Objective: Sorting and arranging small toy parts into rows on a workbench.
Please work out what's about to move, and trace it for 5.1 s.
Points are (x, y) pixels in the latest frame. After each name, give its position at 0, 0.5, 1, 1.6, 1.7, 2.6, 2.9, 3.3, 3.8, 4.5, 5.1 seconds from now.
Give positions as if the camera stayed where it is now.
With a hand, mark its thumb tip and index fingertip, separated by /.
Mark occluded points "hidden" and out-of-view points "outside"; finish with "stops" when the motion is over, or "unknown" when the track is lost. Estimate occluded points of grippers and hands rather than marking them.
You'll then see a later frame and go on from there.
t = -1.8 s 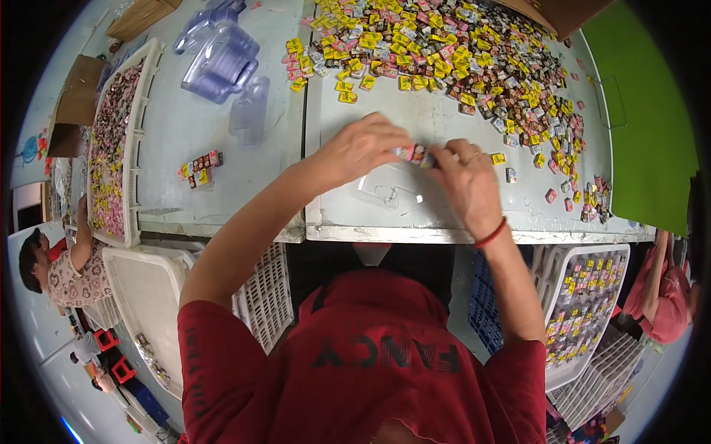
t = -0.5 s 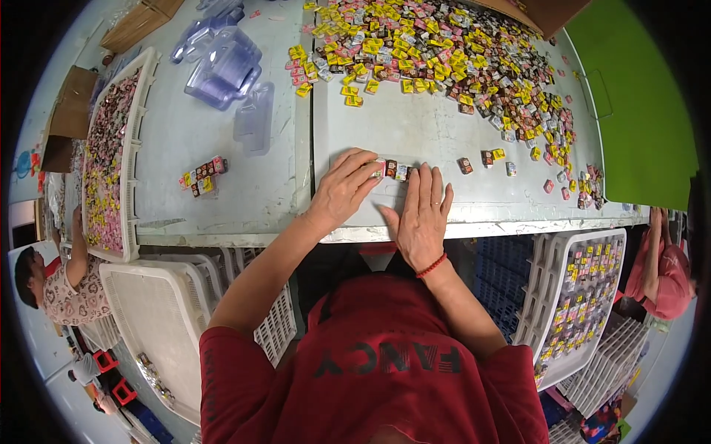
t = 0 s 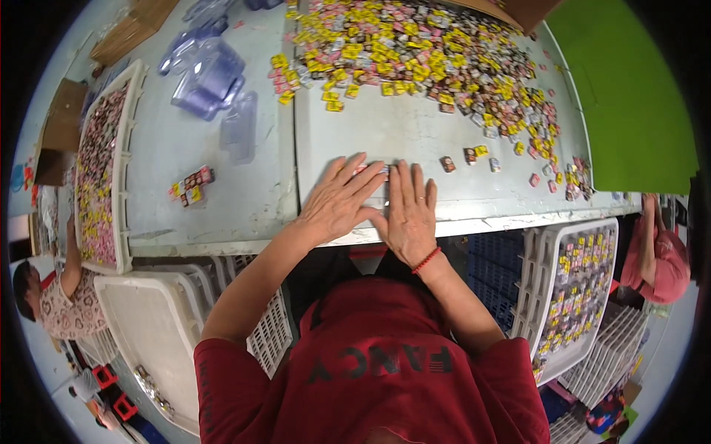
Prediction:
small yellow toy packet: (481, 150) (481, 150) (481, 150) (478, 155) (481, 159) (485, 163) (486, 163) (486, 163) (463, 193) (371, 185) (371, 189)
small silver toy packet: (494, 164) (494, 164) (491, 160) (494, 161) (490, 163) (491, 166) (490, 166) (489, 166) (450, 171) (382, 183) (382, 187)
left hand: (372, 209)/(380, 173) (413, 184)/(414, 159) (443, 158)/(450, 144) (459, 155)/(469, 144) (458, 162)/(470, 150) (470, 170)/(475, 159) (471, 169)/(477, 159) (471, 171)/(476, 159) (450, 192)/(458, 179) (365, 194)/(371, 183) (364, 199)/(368, 189)
right hand: (372, 214)/(396, 168) (465, 185)/(479, 166) (490, 169)/(498, 155) (491, 168)/(498, 155) (490, 170)/(497, 156) (496, 168)/(499, 158) (499, 172)/(502, 159) (487, 175)/(491, 160) (467, 198)/(471, 183) (387, 191)/(385, 178) (386, 203)/(383, 185)

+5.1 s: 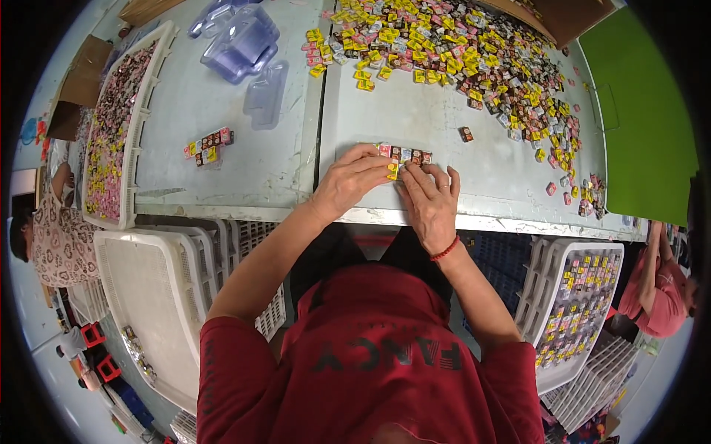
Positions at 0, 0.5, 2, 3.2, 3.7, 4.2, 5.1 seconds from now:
clear plastic blister tray: (396, 169) (396, 169) (378, 156) (204, 148) stops
row of small multicolored toy packets: (396, 153) (396, 153) (380, 146) (202, 141) stops
small brown toy packet: hidden (382, 169) (366, 161) (200, 162) hidden hidden hidden
small yellow toy packet: (392, 171) (392, 172) (374, 164) (200, 155) stops
small silver toy packet: (402, 172) (403, 172) (391, 164) (216, 155) hidden hidden hidden
left hand: (383, 181)/(388, 171) (378, 180)/(380, 172) (336, 142)/(333, 124) (294, 101)/(278, 102) (271, 97)/(265, 102) (261, 91)/(257, 102) (258, 88)/(253, 98)
right hand: (404, 189)/(404, 170) (403, 192)/(404, 170) (422, 162)/(427, 145) (312, 203)/(310, 190) (336, 203)/(334, 195) (333, 205)/(331, 198) (333, 208)/(330, 199)

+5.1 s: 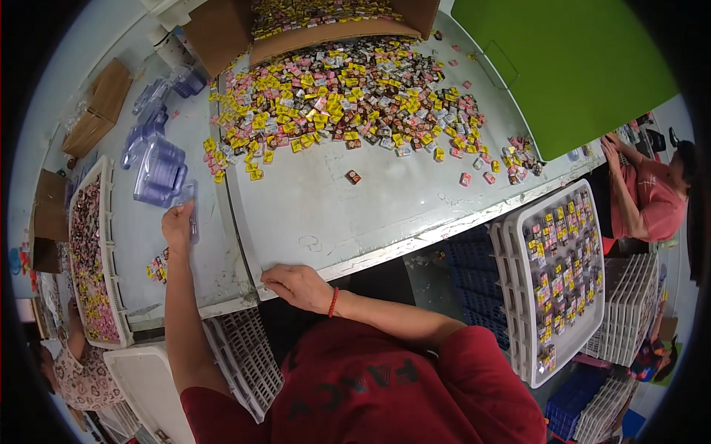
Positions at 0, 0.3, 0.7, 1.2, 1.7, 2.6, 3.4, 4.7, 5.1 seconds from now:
clear plastic blister tray: (187, 210) (159, 204) (290, 248) (320, 229) (328, 223) (327, 228) (327, 228) (327, 228) (314, 222)
left hand: (188, 202)/(188, 211) (167, 198)/(167, 204) (292, 221)/(282, 202) (331, 234)/(323, 204) (320, 220)/(304, 201) (318, 189)/(318, 169) (318, 188)/(311, 169) (337, 202)/(341, 190) (310, 195)/(310, 183)
right hand: (271, 286)/(265, 279) (451, 158)/(475, 141) (417, 144)/(446, 134) (435, 163)/(445, 145) (390, 182)/(391, 164) (348, 181)/(346, 168) (346, 178)/(344, 163) (370, 180)/(369, 168) (362, 179)/(362, 169)

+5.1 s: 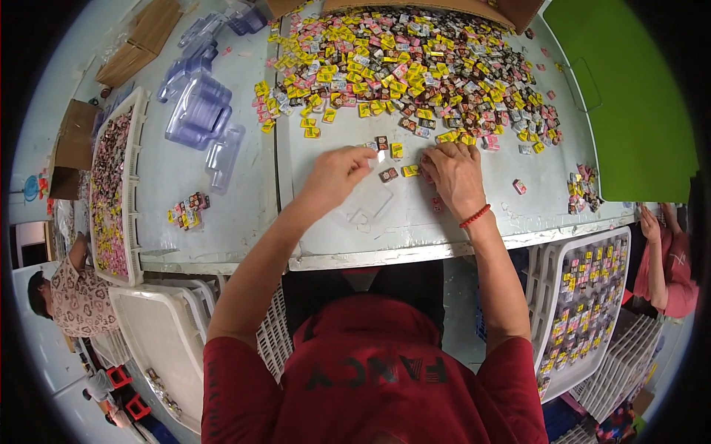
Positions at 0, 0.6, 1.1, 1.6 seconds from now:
small brown toy packet: (388, 174) (390, 173) (339, 153) (339, 147)
clear plastic blister tray: (370, 202) (385, 219) stops
small yellow toy packet: (410, 170) (409, 168) (415, 150) (403, 153)
left hand: (368, 168)/(371, 154) (387, 184)/(389, 170) (344, 158)/(338, 144) (394, 169)/(395, 136)
right hand: (427, 163)/(428, 152) (418, 174)/(413, 160) (419, 154)/(421, 148) (462, 160)/(463, 153)

